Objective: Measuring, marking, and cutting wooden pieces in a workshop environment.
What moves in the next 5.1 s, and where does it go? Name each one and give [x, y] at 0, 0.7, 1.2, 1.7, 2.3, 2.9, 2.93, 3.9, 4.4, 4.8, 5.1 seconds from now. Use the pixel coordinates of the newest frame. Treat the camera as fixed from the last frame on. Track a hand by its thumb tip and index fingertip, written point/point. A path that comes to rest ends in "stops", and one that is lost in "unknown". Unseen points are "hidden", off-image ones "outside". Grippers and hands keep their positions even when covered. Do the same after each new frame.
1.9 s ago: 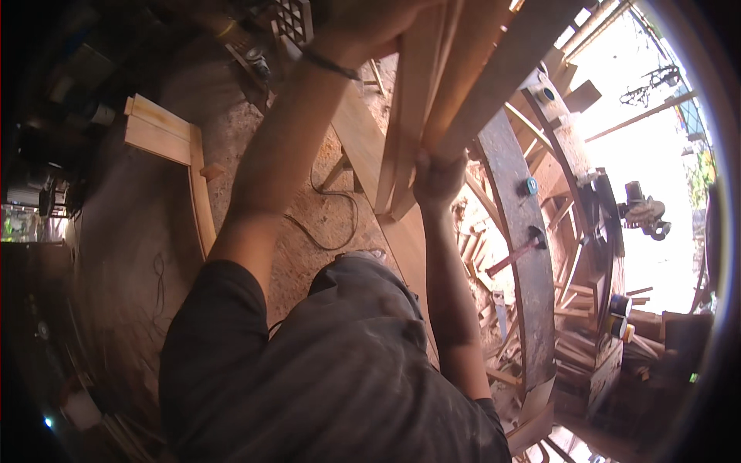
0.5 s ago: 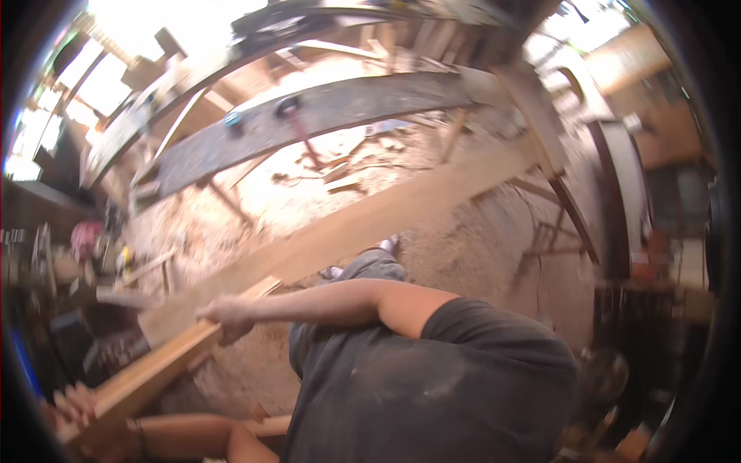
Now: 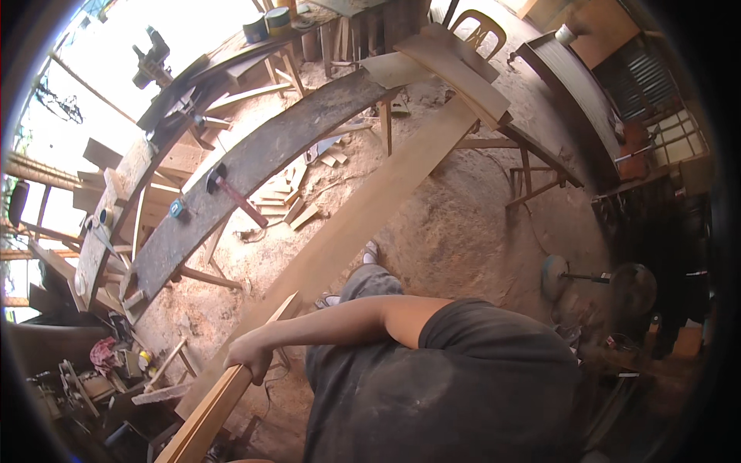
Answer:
bundle of long wooden strips: [189, 444] [274, 323] [322, 250] [336, 238] [355, 309] [369, 341] [371, 342] [323, 380] [301, 314] [288, 310] [284, 313]
short wide wooden panel: [456, 75] [456, 75] [453, 81] [446, 91] [439, 65] [341, 170] [339, 176] [345, 231] stops
right hand: [260, 381]/[243, 375] [416, 150]/[414, 151] [481, 120]/[492, 134] [470, 128]/[461, 137] [472, 90]/[474, 92] [399, 121]/[389, 120] [394, 127]/[384, 126] [439, 219]/[420, 194] [427, 199]/[414, 192] [389, 192]/[383, 185] [387, 197]/[379, 190]

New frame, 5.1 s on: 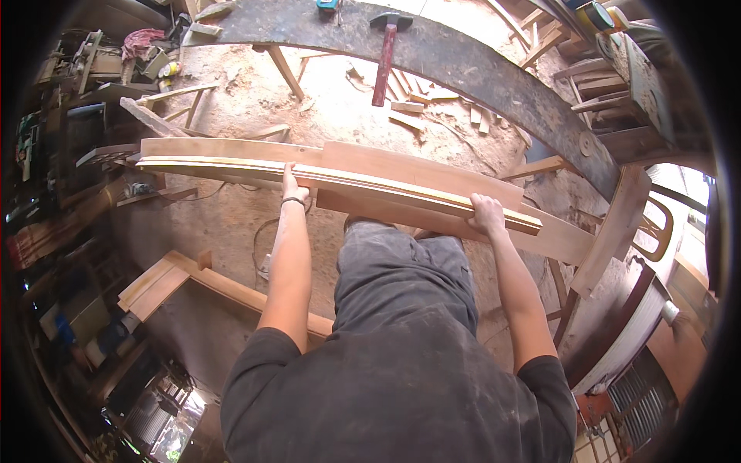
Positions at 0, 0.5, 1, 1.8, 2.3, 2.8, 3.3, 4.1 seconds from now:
bundle of long wooden strips: [301, 176] [348, 187] [368, 190] [353, 186] [322, 178] [304, 174] [309, 172] [348, 188]
left hand: [290, 160]/[295, 162] [414, 204]/[423, 182] [397, 200]/[418, 184] [388, 201]/[401, 180] [395, 199]/[404, 181] [409, 202]/[413, 180] [404, 199]/[409, 182] [390, 202]/[402, 183]
right hand: [471, 214]/[474, 204] [460, 218]/[464, 201] [527, 219]/[527, 217] [511, 208]/[507, 206] [513, 207]/[515, 209] [523, 204]/[521, 210] [519, 204]/[519, 207] [524, 218]/[517, 214]

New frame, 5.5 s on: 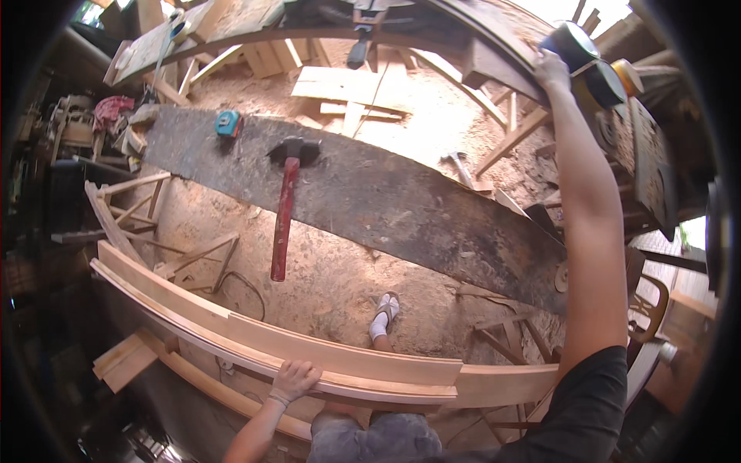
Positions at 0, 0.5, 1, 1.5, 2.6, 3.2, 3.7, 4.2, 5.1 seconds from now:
bundle of long wooden strips: [226, 351] [238, 343] [227, 350] [226, 349] [284, 356] [246, 344] [241, 325] [255, 328] [254, 330]
yellow pencil: hidden hidden [530, 48] [564, 119] [363, 435] [406, 462] [269, 389] [250, 369] [246, 371]
left hand: [312, 379]/[318, 369] [315, 381]/[320, 370] [314, 380]/[319, 371] [315, 379]/[319, 368] [315, 352]/[309, 343] [318, 349]/[320, 346] [342, 369]/[337, 366] [346, 381]/[336, 374] [349, 382]/[343, 366]
right hand: [537, 51]/[537, 51] [532, 56]/[536, 57] [538, 55]/[538, 47] [563, 128]/[564, 124] [361, 429]/[357, 428] [407, 452]/[403, 448] [261, 384]/[262, 372] [244, 362]/[244, 356] [239, 365]/[240, 360]

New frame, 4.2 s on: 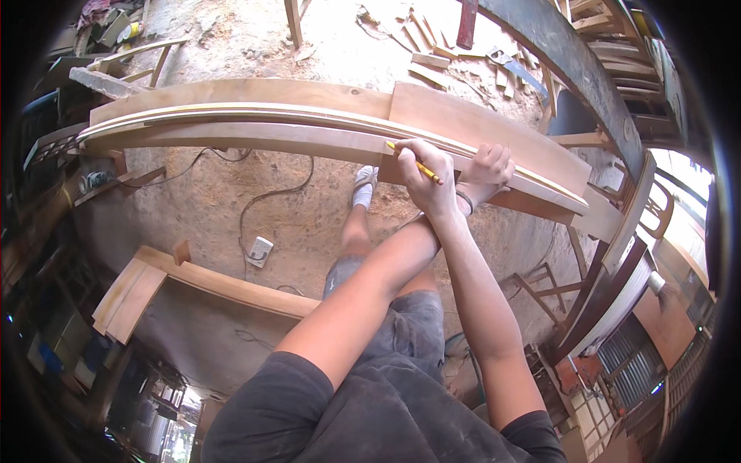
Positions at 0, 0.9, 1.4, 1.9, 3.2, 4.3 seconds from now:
bundle of long wooden strips: [370, 138] [368, 142] [369, 143] [372, 143] [360, 143] [304, 166]
yellow pencil: [416, 163] [409, 169] [415, 164] [415, 166] [525, 186] hidden
left hand: [503, 184]/[501, 171] [500, 189]/[503, 164] [502, 188]/[502, 167] [502, 188]/[501, 170] [341, 143]/[343, 114] [303, 184]/[289, 164]
right hand: [410, 152]/[402, 147] [401, 158]/[396, 154] [406, 153]/[401, 147] [406, 155]/[400, 148] [516, 190]/[519, 168] [486, 240]/[483, 236]

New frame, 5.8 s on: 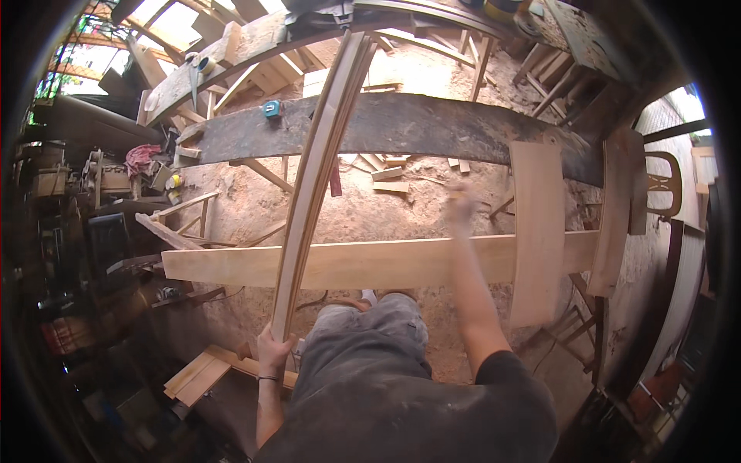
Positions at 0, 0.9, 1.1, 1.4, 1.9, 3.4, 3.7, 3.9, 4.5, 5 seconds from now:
bundle of long wooden strips: [285, 303] [250, 321] [238, 306] [228, 288] [270, 193] [268, 100] [238, 107] [239, 123] [256, 135] [248, 75]
red-handled claw hammer: [336, 176] [426, 169] [473, 201] [513, 242] [513, 253] stops
yellow pencil: hidden hidden [485, 246] [503, 287] [495, 278] hidden hidden [430, 110] [481, 33] [461, 62]
bunch of short wooden strips: [428, 12] [428, 12] [428, 12] [428, 12] [428, 12] [428, 12] [428, 12] [428, 12] [419, 20] [453, 110]
left hand: [290, 335]/[281, 328] [274, 344]/[263, 339] [259, 326]/[249, 319] [239, 311]/[228, 300] [272, 215]/[265, 195] [263, 110]/[263, 100] [234, 116]/[232, 108] [229, 135]/[226, 127] [246, 151]/[246, 142] [241, 85]/[240, 79]
right hand: [453, 187]/[454, 187] [425, 206]/[427, 207] [468, 243]/[469, 244] [490, 273]/[490, 276] [491, 269]/[494, 274] [471, 391]/[473, 391] [437, 208]/[440, 209] [413, 111]/[424, 104] [472, 43]/[472, 35] [437, 172]/[448, 179]

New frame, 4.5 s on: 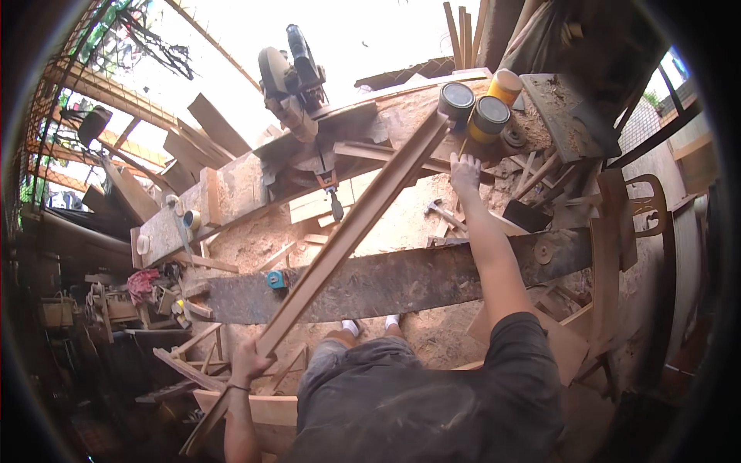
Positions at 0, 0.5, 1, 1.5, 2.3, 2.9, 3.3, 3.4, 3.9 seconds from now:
bundle of long wooden strips: [276, 332] [243, 258] [261, 174] [273, 163] [266, 167] [264, 172] [274, 165] [270, 163] [268, 167]
yellow pencil: [462, 150] [448, 199] [429, 252] [409, 302] [285, 153] [316, 192] [324, 172] [311, 154] [313, 150]
bunch of short wooden strips: [399, 157] [449, 263] [435, 286] [400, 251] stops
left hand: [274, 353]/[267, 339] [240, 273]/[235, 261] [251, 188]/[250, 181] [263, 176]/[261, 168] [266, 176]/[259, 165] [251, 177]/[249, 174] [262, 168]/[260, 168] [264, 168]/[261, 167] [249, 174]/[248, 171]
right hand: [454, 166]/[453, 154] [440, 310]/[450, 311] [422, 309]/[438, 311] [399, 291]/[416, 285] [282, 163]/[278, 159] [300, 195]/[306, 184] [313, 176]/[314, 164] [304, 161]/[302, 149] [310, 157]/[303, 148]

